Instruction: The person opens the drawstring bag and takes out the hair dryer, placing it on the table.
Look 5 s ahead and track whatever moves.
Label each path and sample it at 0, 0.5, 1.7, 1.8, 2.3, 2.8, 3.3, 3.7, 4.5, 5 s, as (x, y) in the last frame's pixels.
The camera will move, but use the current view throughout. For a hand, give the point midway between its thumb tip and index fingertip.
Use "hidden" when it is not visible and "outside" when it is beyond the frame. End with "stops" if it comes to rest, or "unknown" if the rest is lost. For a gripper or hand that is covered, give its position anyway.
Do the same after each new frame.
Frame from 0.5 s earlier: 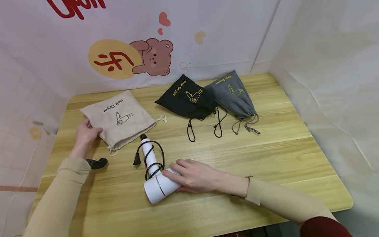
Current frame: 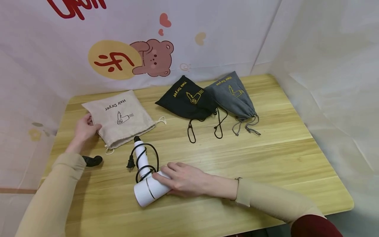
white hair dryer: (148, 180) (141, 182) (133, 180) (133, 180) (134, 180) (137, 181) stops
left hand: (95, 120) (92, 119) (87, 120) (87, 121) (91, 117) (109, 112) (126, 110) (136, 110) (157, 103) (174, 102)
right hand: (160, 186) (152, 187) (144, 186) (144, 186) (143, 189) (154, 167) (180, 141) (192, 132) (210, 121) (216, 118)

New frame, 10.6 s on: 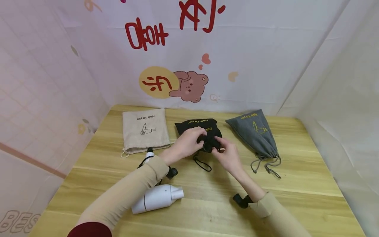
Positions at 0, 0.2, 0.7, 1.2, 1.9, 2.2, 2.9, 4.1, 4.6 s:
black drawstring bag: (201, 133) (201, 132) (202, 134) (203, 135) (203, 135) (203, 135) (203, 137) (205, 140) (205, 142)
left hand: (205, 140) (206, 137) (201, 130) (203, 131) (195, 126) (194, 125) (190, 126) (202, 130) (205, 132)
right hand: (214, 143) (213, 142) (216, 144) (216, 142) (219, 144) (220, 146) (224, 156) (224, 160) (222, 161)

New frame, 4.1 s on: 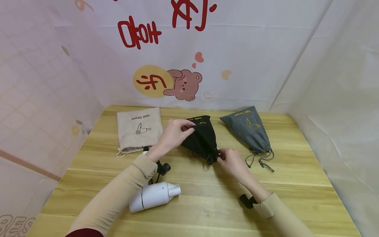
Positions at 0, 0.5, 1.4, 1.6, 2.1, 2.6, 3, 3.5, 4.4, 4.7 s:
left hand: (196, 127) (199, 129) (198, 130) (202, 131) (202, 131) (202, 133) (201, 132) (203, 133) stops
right hand: (219, 156) (216, 157) (220, 155) (220, 154) (208, 155) (210, 148) (209, 150) (210, 152) (211, 147) (210, 144)

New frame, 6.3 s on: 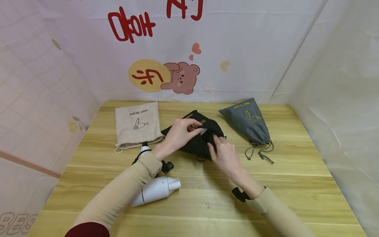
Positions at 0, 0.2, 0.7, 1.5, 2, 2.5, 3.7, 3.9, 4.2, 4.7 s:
left hand: (204, 128) (205, 132) (200, 130) (198, 133) (189, 125) (185, 124) stops
right hand: (211, 139) (211, 141) (213, 142) (215, 147) (219, 151) (222, 153) (221, 145) (222, 146) (224, 147) (227, 146)

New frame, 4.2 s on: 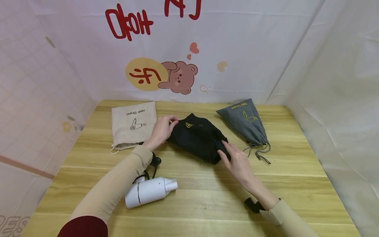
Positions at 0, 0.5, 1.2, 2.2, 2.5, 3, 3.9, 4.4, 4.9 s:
black hair dryer: (223, 149) (225, 147) (224, 146) (225, 152) (224, 153) (223, 156) (215, 150) (215, 149) (219, 150)
right hand: (221, 147) (225, 145) (225, 146) (227, 153) (226, 155) (223, 155) (218, 152) stops

